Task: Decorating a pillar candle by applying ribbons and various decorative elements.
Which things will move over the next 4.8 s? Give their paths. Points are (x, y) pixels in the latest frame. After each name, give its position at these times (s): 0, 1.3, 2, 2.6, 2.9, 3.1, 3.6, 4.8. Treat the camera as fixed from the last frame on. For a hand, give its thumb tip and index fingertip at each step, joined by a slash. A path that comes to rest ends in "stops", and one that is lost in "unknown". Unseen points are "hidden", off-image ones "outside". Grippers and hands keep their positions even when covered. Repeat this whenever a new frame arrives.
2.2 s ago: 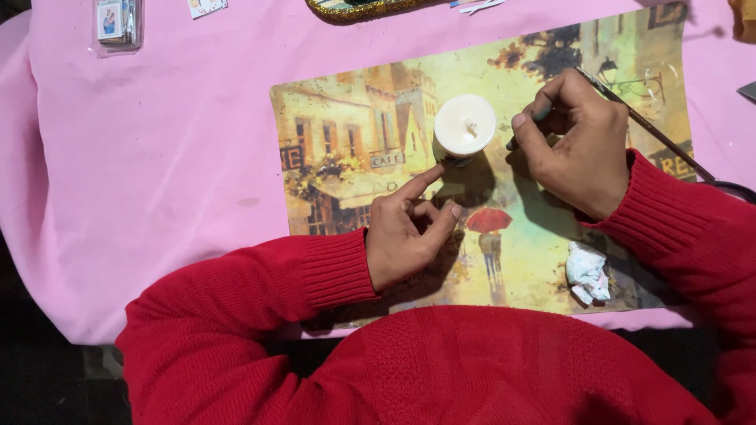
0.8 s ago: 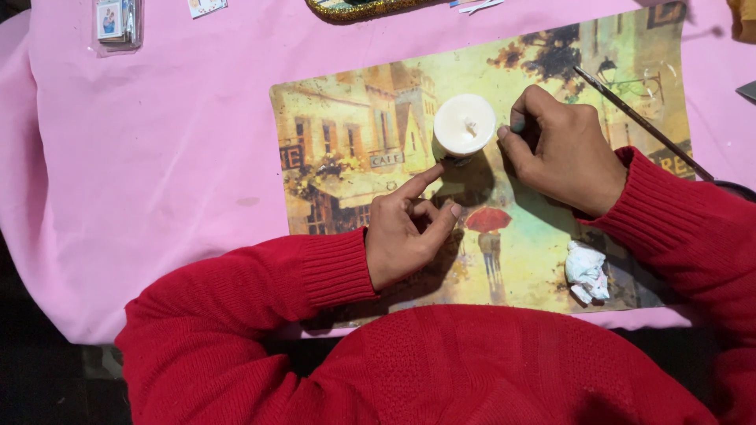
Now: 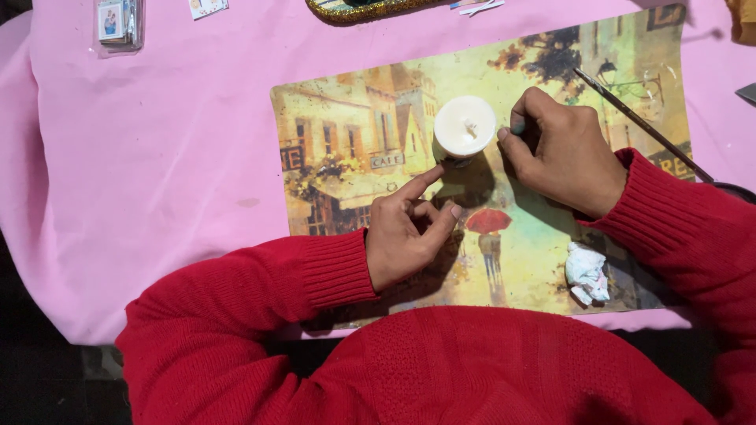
small picture card with white back: (459, 163) (460, 163) (460, 163) (473, 177) (473, 177) (473, 177) (467, 177) (462, 163)
left hand: (456, 205)/(446, 167) (456, 205)/(446, 167) (455, 205)/(445, 166) (459, 212)/(459, 194) (467, 222)/(462, 215) (466, 217)/(461, 208) (445, 202)/(438, 191) (447, 195)/(446, 170)
right hand: (502, 133)/(519, 130) (502, 134)/(518, 131) (501, 136)/(519, 131) (533, 161)/(537, 152) (551, 221)/(567, 202) (554, 218)/(562, 199) (500, 189)/(495, 174) (490, 147)/(498, 140)

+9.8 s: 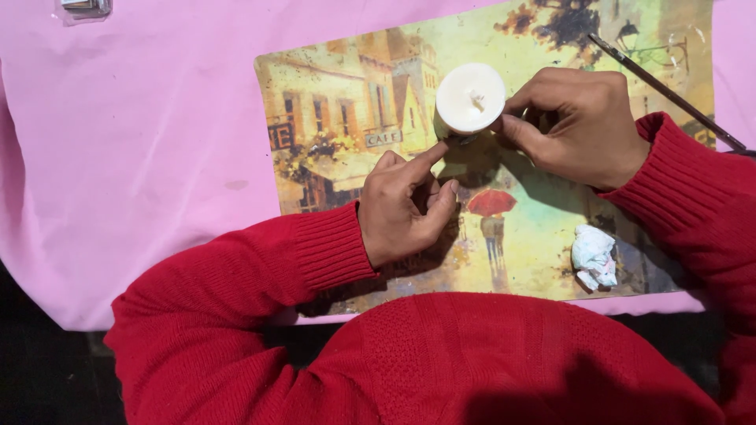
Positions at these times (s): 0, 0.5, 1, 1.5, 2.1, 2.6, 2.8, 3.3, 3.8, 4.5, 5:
white pillar candle: (470, 102) (470, 102) (470, 102) (468, 98) (462, 105) (473, 136) (471, 117) (476, 103) (492, 112) stops
small picture card with white back: (465, 141) (464, 140) (463, 140) (462, 136) (471, 138) (489, 176) (486, 172) (485, 168) (490, 160) stops
left hand: (453, 185)/(448, 147) (453, 184)/(448, 149) (449, 162)/(425, 106) (461, 154)/(431, 59) (476, 172)/(451, 64) (475, 146)/(449, 79) (477, 168)/(446, 73) (474, 176)/(452, 69) (474, 180)/(465, 81) (467, 175)/(461, 72) (472, 180)/(464, 73)
right hand: (497, 116)/(505, 112) (496, 116)/(505, 115) (501, 113)/(506, 111) (507, 103)/(507, 97) (570, 85)/(555, 110) (506, 141)/(500, 122) (516, 120)/(518, 101) (517, 183)/(513, 153) (510, 161)/(512, 152) stops

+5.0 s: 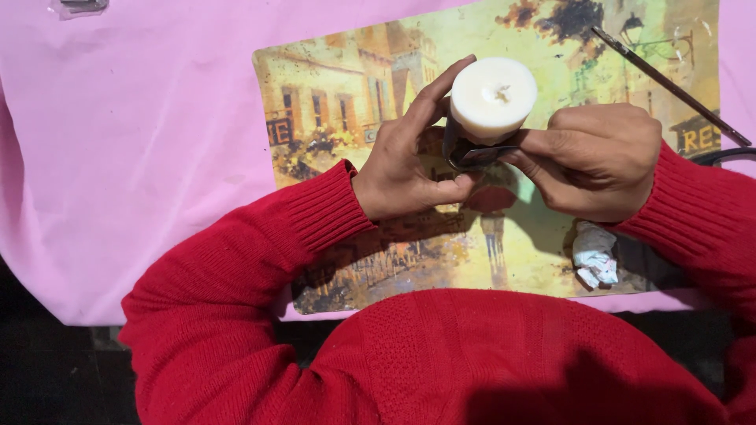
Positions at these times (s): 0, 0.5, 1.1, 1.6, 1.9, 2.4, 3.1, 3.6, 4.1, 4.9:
white pillar candle: (489, 105) (489, 105) (488, 106) (487, 105) (487, 104) (486, 104) (474, 99) stops
small picture card with white back: (484, 155) (485, 154) (484, 155) (483, 155) (484, 154) (479, 152) (470, 141) stops
left hand: (471, 176)/(463, 66) (472, 174)/(460, 65) (471, 175)/(461, 71) (467, 173)/(459, 65) (468, 173)/(460, 65) (468, 172)/(463, 73) (471, 155)/(458, 49) (470, 154)/(456, 50) (473, 155)/(457, 54) (448, 147)/(461, 75)
right hand: (508, 152)/(511, 143) (509, 154)/(514, 141) (514, 160)/(518, 140) (510, 154)/(511, 146) (508, 152)/(510, 144) (504, 149)/(507, 144) (495, 143)/(503, 137) (499, 134)/(497, 137) (497, 150)/(492, 137) (500, 138)/(495, 137)

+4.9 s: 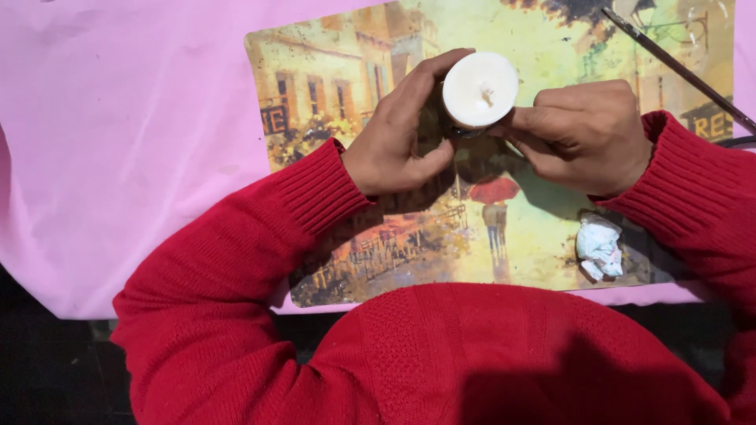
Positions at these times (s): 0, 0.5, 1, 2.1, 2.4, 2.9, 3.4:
left hand: (451, 136)/(465, 60) (446, 141)/(444, 131) (458, 146)/(451, 134) (459, 144)/(453, 136) (462, 144)/(455, 140) stops
right hand: (505, 127)/(500, 126) (501, 129)/(501, 124) (505, 126)/(499, 125) (499, 125)/(504, 120) (501, 117)/(508, 116) (503, 115)/(506, 115) (509, 111)/(506, 115)

